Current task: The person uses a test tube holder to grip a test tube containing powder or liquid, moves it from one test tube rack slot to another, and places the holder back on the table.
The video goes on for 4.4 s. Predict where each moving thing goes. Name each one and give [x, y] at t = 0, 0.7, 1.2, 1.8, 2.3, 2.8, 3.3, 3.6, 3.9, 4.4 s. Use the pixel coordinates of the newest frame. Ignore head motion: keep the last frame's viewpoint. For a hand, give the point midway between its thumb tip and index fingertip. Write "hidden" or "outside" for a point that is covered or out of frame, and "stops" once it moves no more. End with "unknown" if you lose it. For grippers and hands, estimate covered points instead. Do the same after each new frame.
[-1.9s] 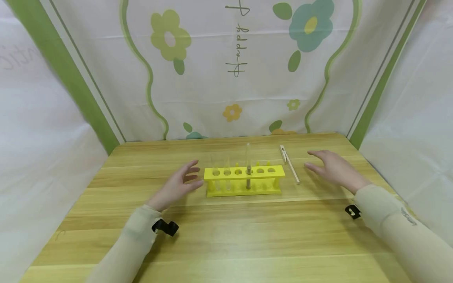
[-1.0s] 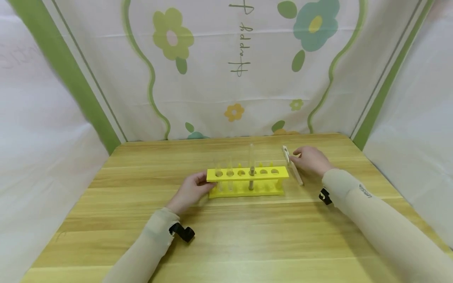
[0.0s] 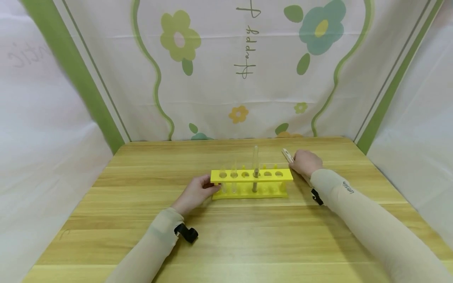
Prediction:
wooden test tube holder: [293, 164] [304, 140] [296, 141] [281, 153] [276, 158] [275, 161] [273, 167] [272, 172] [272, 174] [271, 176]
right hand: [294, 168] [305, 142] [299, 146] [286, 156] [280, 162] [279, 165] [276, 171] [275, 176] [275, 179] [274, 181]

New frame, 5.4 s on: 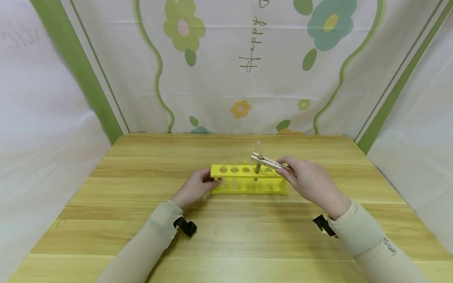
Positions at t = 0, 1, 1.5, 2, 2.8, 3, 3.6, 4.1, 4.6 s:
wooden test tube holder: [277, 165] [293, 143] [293, 148] [290, 155] [286, 166] [286, 168] [283, 172] stops
glass test tube with brown powder: [259, 164] [275, 141] [274, 146] [274, 152] [270, 165] [269, 168] stops
right hand: [278, 170] [297, 148] [295, 154] [293, 160] [289, 172] [288, 174] [287, 177] stops

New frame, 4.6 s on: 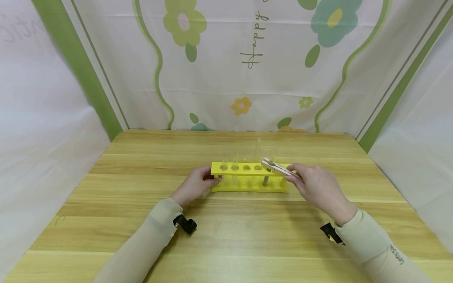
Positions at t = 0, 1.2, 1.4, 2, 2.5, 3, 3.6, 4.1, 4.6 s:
wooden test tube holder: [285, 171] [293, 156] [298, 151] [320, 139] [327, 149] [324, 159] [320, 169] [313, 169] [311, 168]
right hand: [288, 177] [298, 162] [302, 155] [323, 143] [328, 151] [326, 163] [320, 171] [314, 172] [310, 172]

